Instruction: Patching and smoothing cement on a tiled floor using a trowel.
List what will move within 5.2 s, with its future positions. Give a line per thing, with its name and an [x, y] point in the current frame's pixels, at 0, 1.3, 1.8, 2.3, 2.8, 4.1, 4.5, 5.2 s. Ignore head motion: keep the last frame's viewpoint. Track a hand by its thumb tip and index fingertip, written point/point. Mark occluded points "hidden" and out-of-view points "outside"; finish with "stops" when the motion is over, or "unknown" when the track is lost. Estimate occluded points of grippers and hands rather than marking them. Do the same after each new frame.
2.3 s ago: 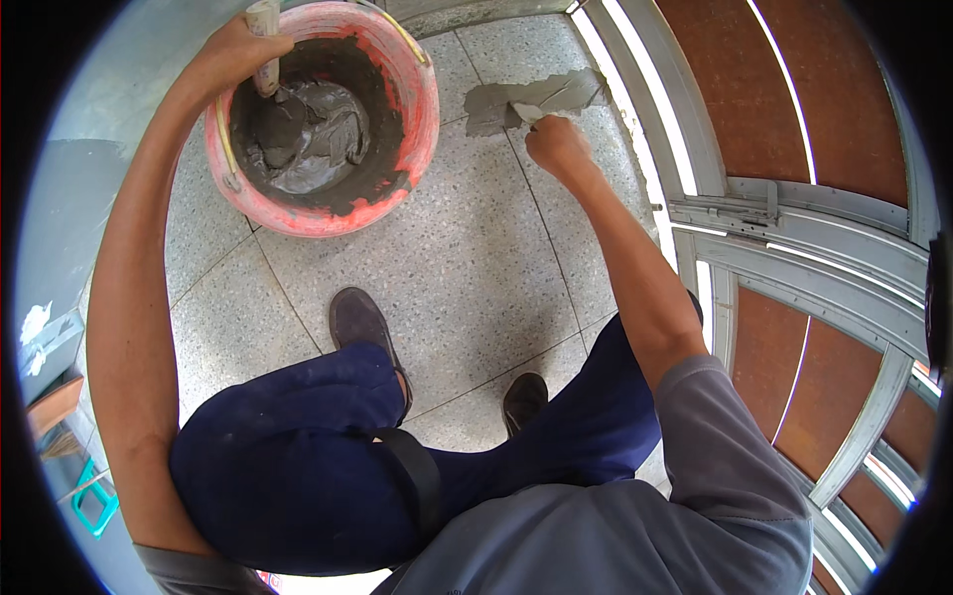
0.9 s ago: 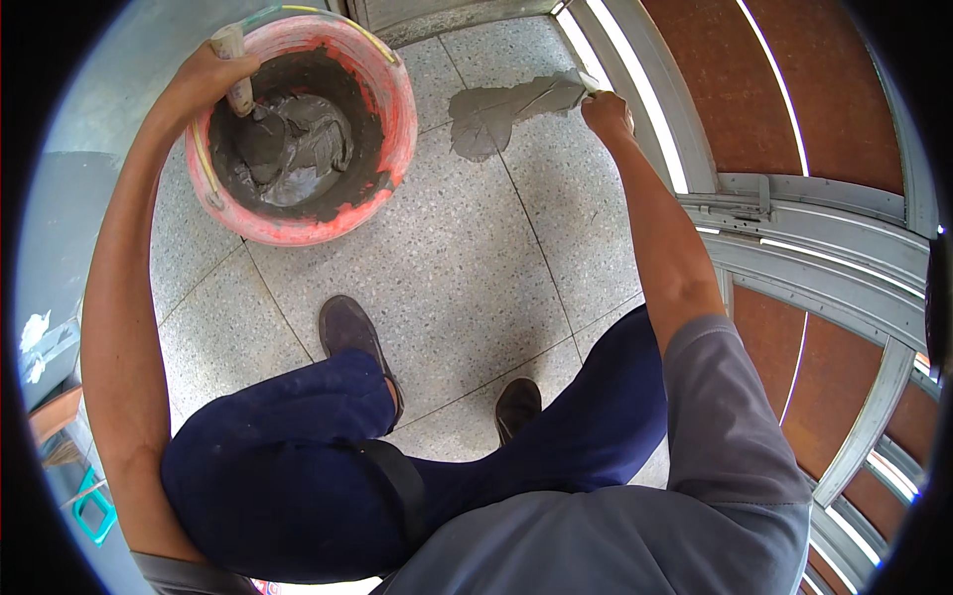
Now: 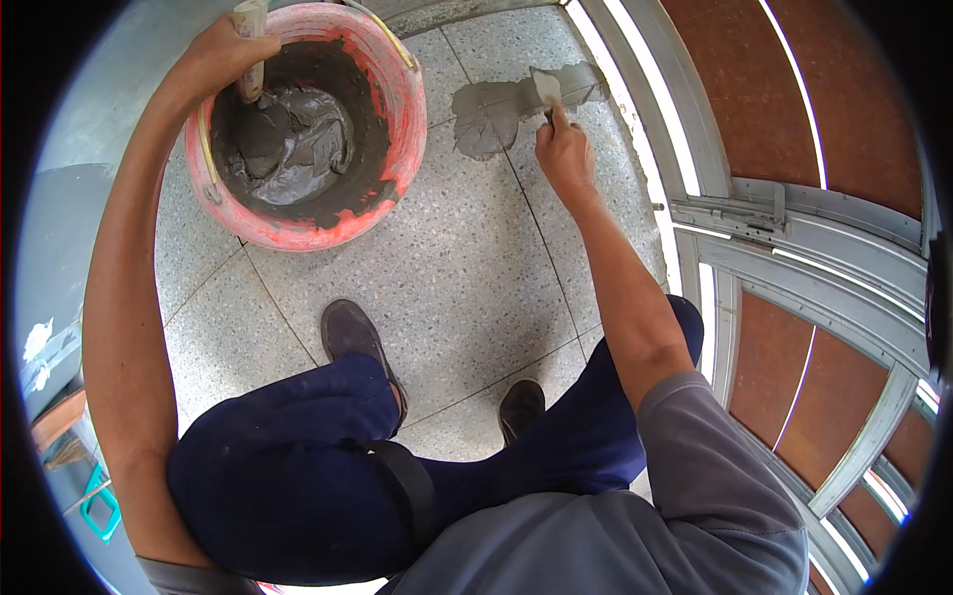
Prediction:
black-handled putty knife: [551, 97] [486, 145] [534, 94] [534, 98] [592, 88] [489, 137] [518, 102] [586, 67]
wooden-handled trowel: [250, 86] [232, 98] [251, 86] [250, 88] [232, 96] [256, 78] stops
left hand: [273, 40]/[265, 33] [252, 46]/[274, 25] [277, 32]/[303, 11] [278, 32]/[311, 1] [246, 52]/[245, 44] [286, 28]/[287, 38] [282, 31]/[267, 60] [274, 39]/[273, 25]
right hand: [547, 126]/[556, 105] [498, 173]/[504, 154] [535, 109]/[536, 106] [537, 117]/[539, 116] [602, 84]/[609, 98] [482, 173]/[496, 151] [521, 120]/[525, 120] [589, 73]/[593, 80]

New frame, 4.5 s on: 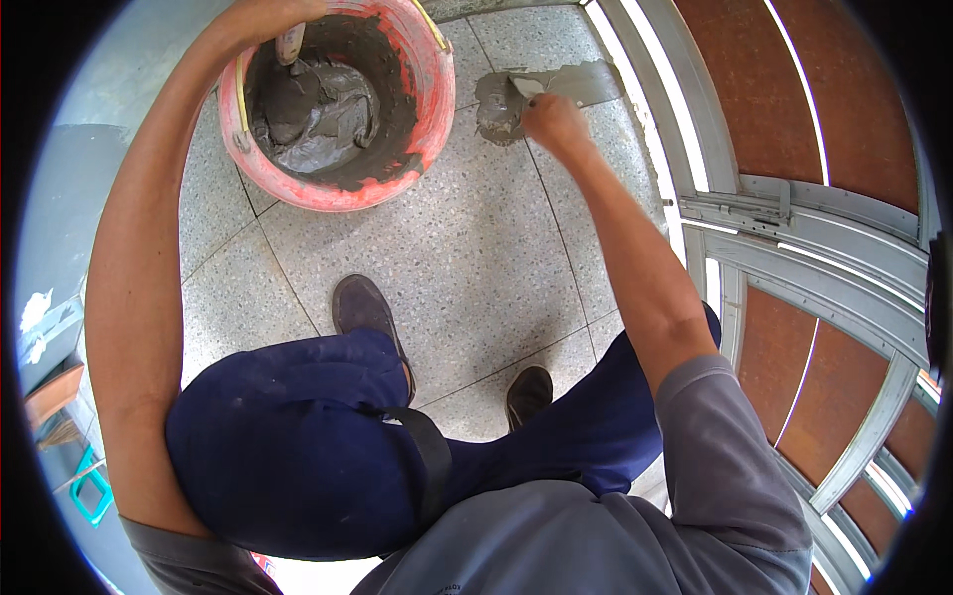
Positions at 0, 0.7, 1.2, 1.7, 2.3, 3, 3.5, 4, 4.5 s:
black-handled putty knife: [530, 94] [594, 65] [557, 98] [591, 87] [588, 101] [528, 109] [494, 129] [525, 114] [520, 135]
wooden-handled trowel: [289, 49] [277, 57] [283, 52] [282, 53] [286, 47] [281, 54] [280, 50] [263, 67] [263, 82]
left hand: [316, 7]/[299, 32] [302, 16]/[300, 5] [312, 11]/[299, 2] [312, 10]/[302, 1] [320, 5]/outside [305, 14]/outside [313, 9]/[300, 28] [290, 24]/[288, 36] [278, 42]/[267, 34]
right hand: [533, 111]/[536, 112] [597, 70]/[600, 77] [561, 108]/[562, 109] [598, 102]/[601, 101] [585, 123]/[590, 117] [527, 122]/[524, 110] [492, 161]/[496, 147] [538, 142]/[532, 131] [521, 169]/[528, 142]

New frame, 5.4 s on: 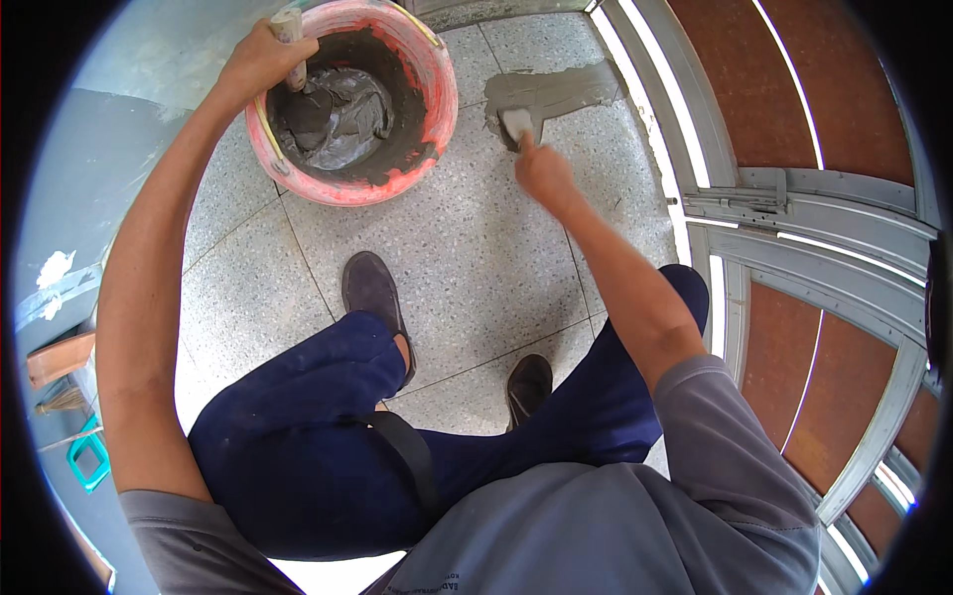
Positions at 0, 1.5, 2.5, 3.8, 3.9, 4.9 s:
pink cement bucket: [351, 101] [276, 119] [284, 106] [285, 121] [291, 123] [296, 116]
black-handled putty knife: [521, 131] [526, 152] [612, 109] [384, 118] [347, 117] [409, 117]
wooden-handled trowel: [296, 77] [221, 110] [233, 90] [243, 100] [241, 103] [245, 95]
left hand: [311, 45]/[290, 37] [222, 72]/[221, 77] [240, 49]/[240, 51] [258, 61]/[257, 63] [256, 64]/[253, 63] [260, 60]/[263, 59]
right hand: [527, 160]/[528, 145] [531, 166]/[538, 168] [606, 114]/[611, 118] [420, 133]/[422, 127] [373, 125]/[380, 122] [440, 121]/[436, 131]

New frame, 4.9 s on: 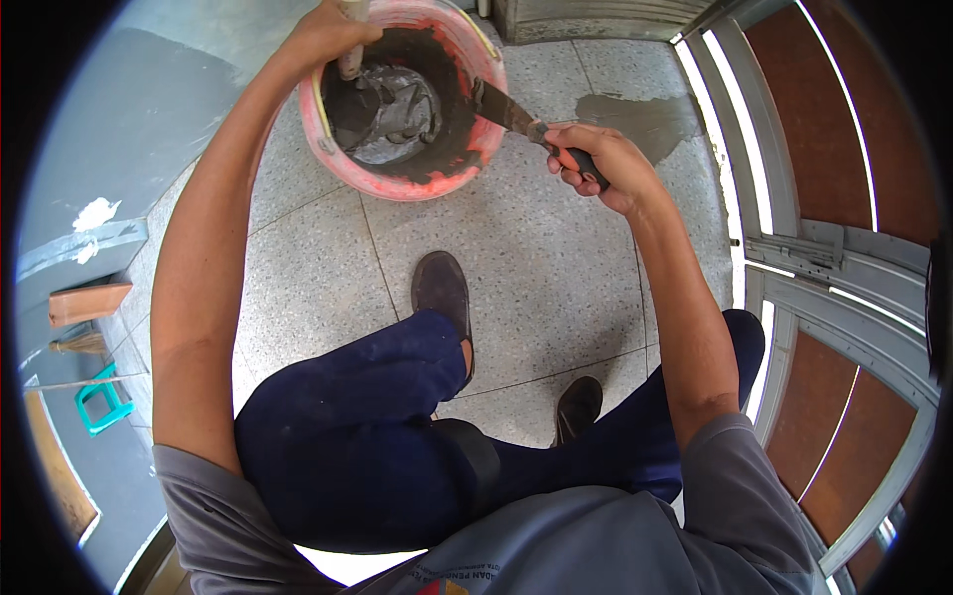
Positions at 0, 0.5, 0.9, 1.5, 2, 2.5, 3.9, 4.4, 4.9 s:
pink cement bucket: [402, 97] [405, 94] [396, 90] [418, 86] [419, 90] [425, 87] [423, 88] [428, 82] [415, 93]
black-handled putty knife: [524, 123] [638, 142] [636, 197] [634, 193] [640, 205] [638, 211] [630, 223] [640, 226] [607, 127]
wooden-handled trowel: [350, 64] [353, 59] [341, 53] [369, 43] [368, 45] [374, 42] [377, 39] [384, 33] [365, 47]
left hand: [372, 31]/[373, 31] [373, 22]/[389, 2] [373, 11]/[374, 12] [413, 7]/[403, 19] [419, 7]/outside [418, 10]/outside [422, 1]/[407, 15] outside/[408, 5] [405, 10]/[392, 24]
right hand: [557, 134]/[548, 142] [650, 156]/[643, 147] [640, 223]/[647, 202] [633, 216]/[635, 208] [629, 236]/[646, 213] [626, 237]/[641, 217] [618, 257]/[634, 233] [632, 260]/[641, 246] [620, 139]/[615, 135]

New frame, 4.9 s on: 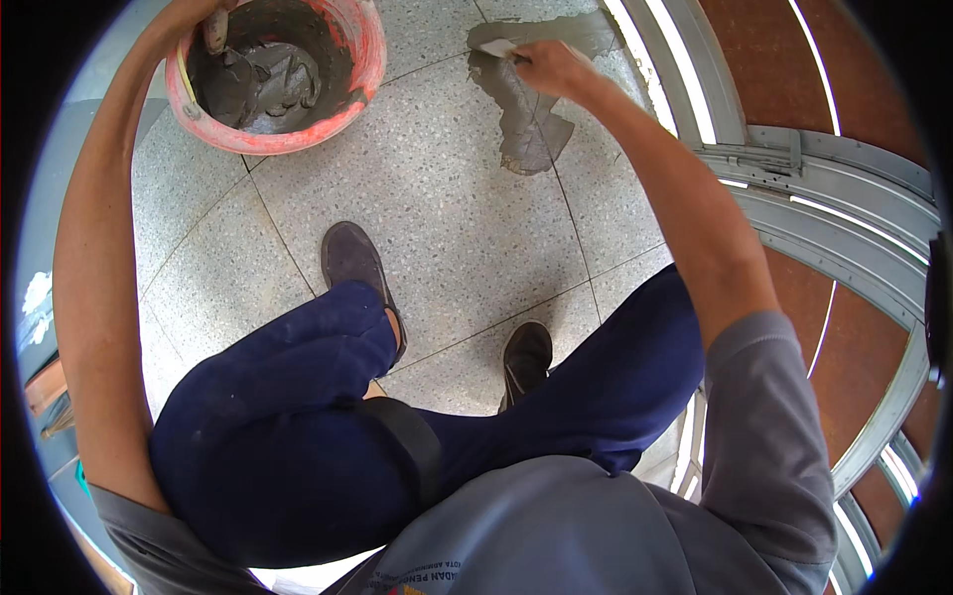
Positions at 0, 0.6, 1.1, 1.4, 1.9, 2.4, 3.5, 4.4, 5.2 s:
pink cement bucket: [276, 64] [259, 79] [265, 75] [264, 82] [256, 97] [252, 93] stops
black-handled putty knife: [506, 51] [560, 140] [542, 154] [515, 48] [540, 178] [549, 206] [550, 147] [565, 116] [546, 210]
wooden-handled trowel: [216, 37] [187, 93] [190, 90] [190, 97] [180, 112] [175, 110] [179, 105] [179, 97] [177, 97]
left hand: outside/[240, 4] [191, 51]/[191, 64] [194, 44]/[193, 60] [191, 52]/[191, 67] [176, 70]/[180, 79] [170, 70]/[174, 82] [178, 66]/[182, 78] [176, 55]/[180, 68] [175, 56]/[178, 70]
right hand: [522, 60]/[517, 58] [586, 169]/[570, 148] [561, 183]/[557, 158] [530, 56]/[525, 57] [556, 213]/[555, 181] [560, 241]/[561, 210] [585, 176]/[570, 149] [590, 140]/[574, 124] [545, 256]/[552, 221]

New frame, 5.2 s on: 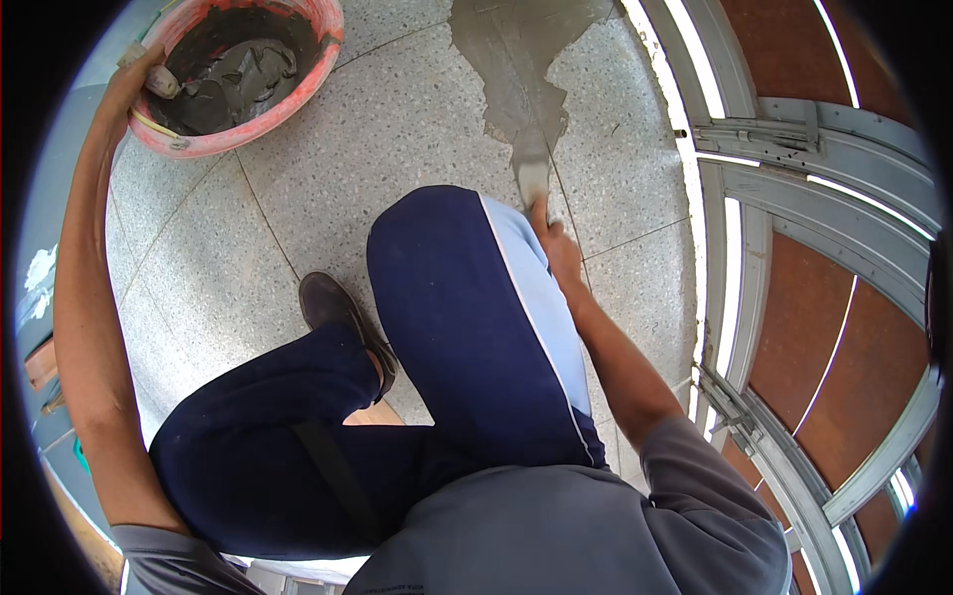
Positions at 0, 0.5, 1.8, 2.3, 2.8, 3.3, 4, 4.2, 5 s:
pink cement bucket: [235, 71] [243, 60] [241, 60] [236, 68] [218, 93] [236, 120] [210, 132] stops
black-handled putty knife: [535, 187] [525, 15] [525, 14] [528, 40] [548, 199] [576, 164] [525, 118] [510, 98] [218, 90]
wooden-handled trowel: [162, 83] [175, 74] [172, 79] [166, 91] [164, 141] [193, 149] [173, 176] [173, 176] [186, 165]
left hand: [160, 46]/[165, 59] [177, 36]/[179, 47] [174, 42]/[177, 53] [163, 54]/[167, 64] [152, 117]/[161, 123] [171, 133]/[190, 126] [210, 356]/[212, 361] [255, 394]/[267, 400] [169, 148]/[182, 150]
right hand: [533, 237]/[541, 200] [536, 24]/[535, 24] [529, 32]/[534, 40] [538, 53]/[537, 52] [560, 230]/[564, 202] [590, 194]/[575, 167] [583, 132]/[572, 125] [540, 116]/[520, 98] [241, 77]/[236, 69]

